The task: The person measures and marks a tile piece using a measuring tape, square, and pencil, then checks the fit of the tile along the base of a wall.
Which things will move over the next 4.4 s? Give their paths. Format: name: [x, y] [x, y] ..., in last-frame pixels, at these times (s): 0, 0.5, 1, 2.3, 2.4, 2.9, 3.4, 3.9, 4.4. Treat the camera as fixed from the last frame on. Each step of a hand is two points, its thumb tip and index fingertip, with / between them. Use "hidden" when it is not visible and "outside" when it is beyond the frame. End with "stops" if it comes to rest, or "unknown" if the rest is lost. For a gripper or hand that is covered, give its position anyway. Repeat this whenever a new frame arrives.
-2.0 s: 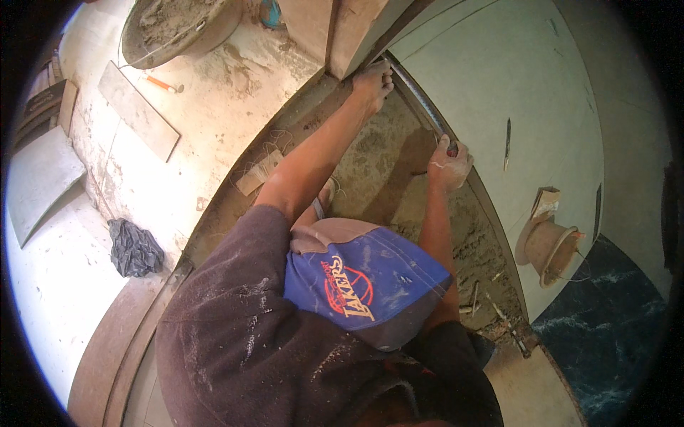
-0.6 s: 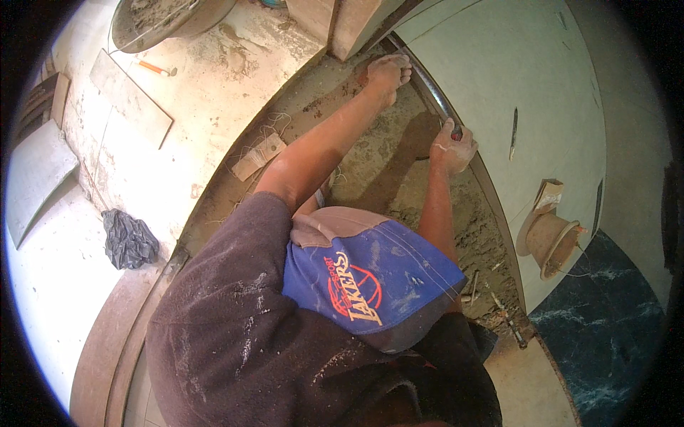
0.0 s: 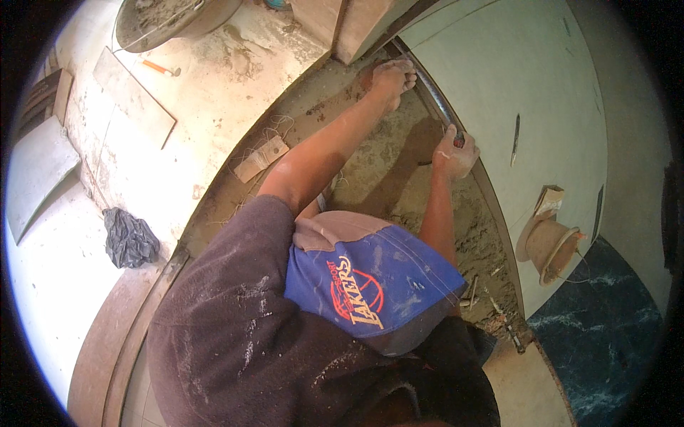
red tape measure: [458, 139] [458, 137] [458, 138] [454, 134] [455, 134] [460, 143] [499, 178] [485, 173] [478, 170]
small tile offcut: [366, 79] [366, 79] [366, 79] [366, 79] [366, 79] [366, 79] [366, 79] [366, 79] [392, 78]
left hand: [407, 65]/[409, 65] [409, 65]/[409, 64] [409, 64]/[409, 64] [384, 86]/[390, 88] [387, 88]/[392, 90] [364, 107]/[363, 110] [283, 112]/[279, 110] [375, 89]/[361, 68] [384, 86]/[386, 88]
right hand: [451, 130]/[464, 137] [451, 129]/[462, 137] [451, 129]/[462, 137] [449, 126]/[460, 134] [449, 126]/[460, 134] [453, 136]/[464, 141] [495, 172]/[496, 177] [482, 168]/[484, 174] [476, 166]/[479, 173]

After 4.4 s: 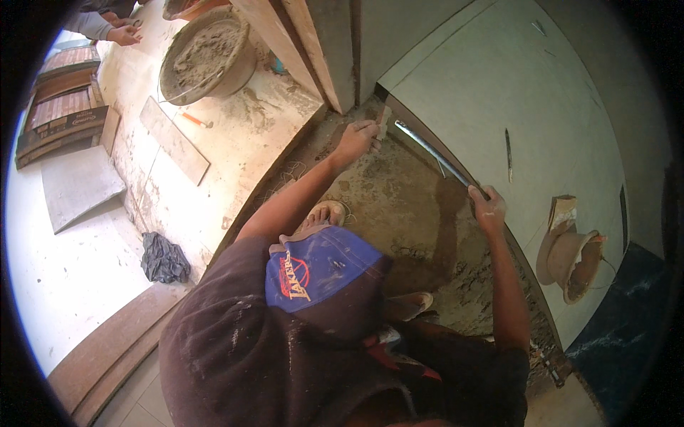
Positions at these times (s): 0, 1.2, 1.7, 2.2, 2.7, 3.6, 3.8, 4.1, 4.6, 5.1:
red tape measure: [482, 194] [491, 183] [490, 183] [497, 175] [482, 135] [470, 138] stops
small tile offcut: [383, 121] [396, 129] [395, 131] [387, 134] [310, 144] [187, 193] [180, 194] [156, 203] [178, 198] [178, 198]
black marker pen: [509, 155] [509, 155] [509, 155] [509, 155] [509, 155] [509, 155] [509, 155] [510, 153] [514, 150] [475, 135]
long beige tile strip: [174, 141] [174, 141] [174, 141] [174, 141] [174, 141] [174, 141] [174, 141] [174, 141] [171, 137] [169, 169]
left hand: [377, 128]/[381, 130] [388, 130]/[397, 139] [386, 131]/[397, 139] [379, 136]/[380, 147] [302, 151]/[307, 160] [195, 196]/[194, 191] [189, 196]/[186, 192] [179, 176]/[166, 183] [195, 135]/[172, 154] [204, 199]/[169, 198]
right hand: [474, 188]/[480, 196] [480, 176]/[488, 180] [478, 178]/[488, 180] [486, 168]/[494, 174] [466, 130]/[477, 127] [513, 151]/[520, 148] [512, 157]/[516, 153] [517, 160]/[519, 159] [522, 156]/[527, 156] [492, 135]/[495, 135]

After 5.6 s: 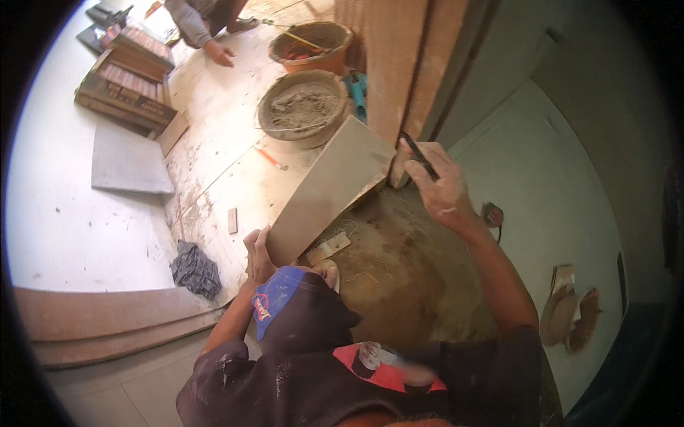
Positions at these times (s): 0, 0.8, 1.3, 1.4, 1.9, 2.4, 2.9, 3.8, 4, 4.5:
black marker pen: [421, 159] [463, 177] [481, 177] [493, 172] [498, 172] [480, 194] [464, 213] [495, 208] [508, 210] [514, 214]
long beige tile strip: [329, 186] [372, 202] [401, 207] [409, 210] [419, 216] [389, 248] [381, 249] [425, 225] [435, 228] [446, 241]
left hand: [291, 256]/[266, 226] [314, 259]/[305, 219] [335, 267]/[332, 218] [337, 266]/[337, 217] [334, 260]/[348, 209] [353, 276]/[359, 230] [344, 278]/[349, 236] [373, 274]/[370, 232] [389, 277]/[381, 235] [453, 212]/[483, 185]
right hand: [413, 163]/[409, 144] [433, 183]/[437, 179] [462, 180]/[465, 183] [471, 179]/[469, 187] [483, 179]/[470, 190] [484, 201]/[474, 206] [472, 224]/[461, 228] [476, 230]/[477, 227] [477, 218]/[480, 222] [475, 215]/[472, 212]

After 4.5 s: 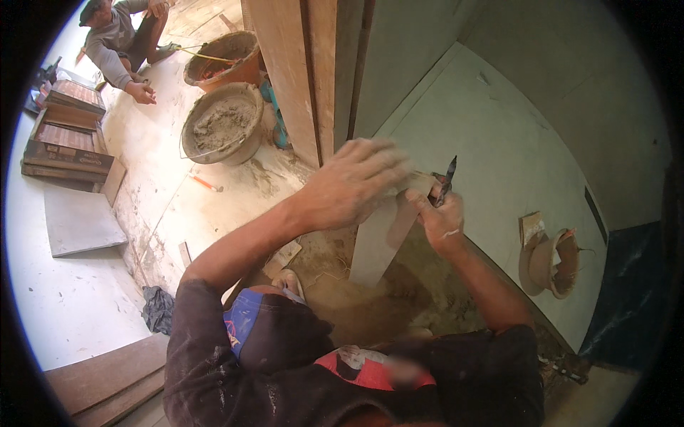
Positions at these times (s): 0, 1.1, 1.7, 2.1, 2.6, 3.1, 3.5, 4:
black marker pen: [447, 181] [444, 180] [436, 180] [440, 177] [461, 176] [443, 170] [417, 240] [422, 219]
long beige tile strip: [383, 226] [378, 225] [369, 234] [369, 234] [386, 216] [385, 220] [392, 234] [408, 218]
left hand: [385, 194]/[409, 158] [405, 168]/[394, 168] [407, 179]/[390, 167] [421, 189]/[397, 175] [386, 152]/[392, 156] [384, 179]/[386, 192] [374, 181]/[384, 189] [373, 195]/[371, 199]
right hand: [411, 191]/[409, 188] [413, 183]/[404, 191] [406, 191]/[399, 198] [406, 193]/[401, 199] [424, 184]/[416, 184] [424, 193]/[423, 198] [401, 253]/[410, 257] [421, 228]/[429, 224]

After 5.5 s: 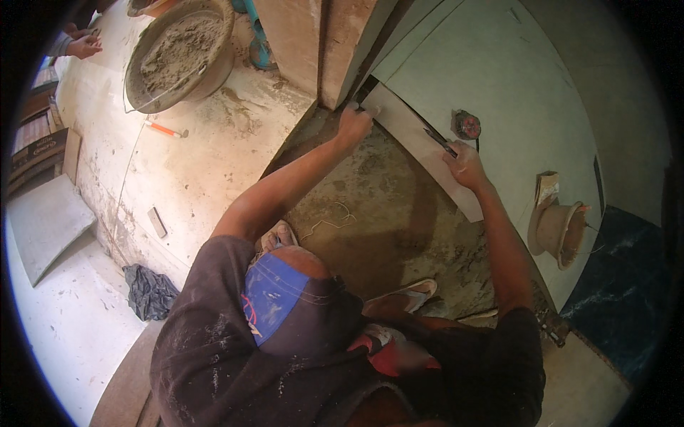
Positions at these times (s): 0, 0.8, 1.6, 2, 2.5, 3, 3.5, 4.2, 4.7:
black marker pen: [441, 142] [439, 127] [447, 140] [433, 126] [425, 107] [415, 107] [406, 110] stops
long beige tile strip: [422, 144] [413, 139] [412, 134] [412, 135] [409, 138] [424, 147] stops
left hand: [378, 109]/[361, 108] [375, 116]/[375, 118] stops
right hand: [443, 153]/[449, 142] [437, 141]/[442, 138] [445, 149]/[451, 146] [435, 143]/[433, 126] [414, 108]/[411, 101] [390, 101]/[393, 103] stops

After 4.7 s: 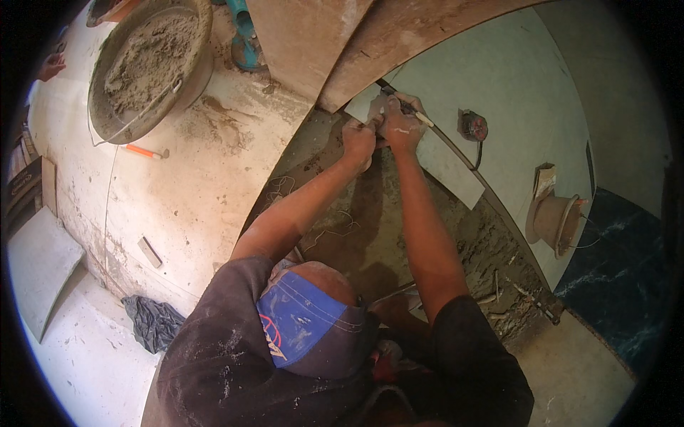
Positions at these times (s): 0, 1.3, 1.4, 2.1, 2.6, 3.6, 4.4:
black marker pen: [414, 111] [477, 232] [483, 261] [496, 257] [619, 342] hidden hidden
long beige tile strip: [427, 149] [391, 170] [397, 174] [530, 239] hidden hidden hidden
left hand: [378, 118]/[381, 117] [351, 121]/[350, 115] [364, 115]/[362, 106] [565, 207]/[558, 196] unknown
right hand: [393, 100]/[396, 97] [465, 237]/[459, 240] [475, 258]/[462, 259] [492, 261]/[483, 248] [624, 353]/[615, 336] unknown

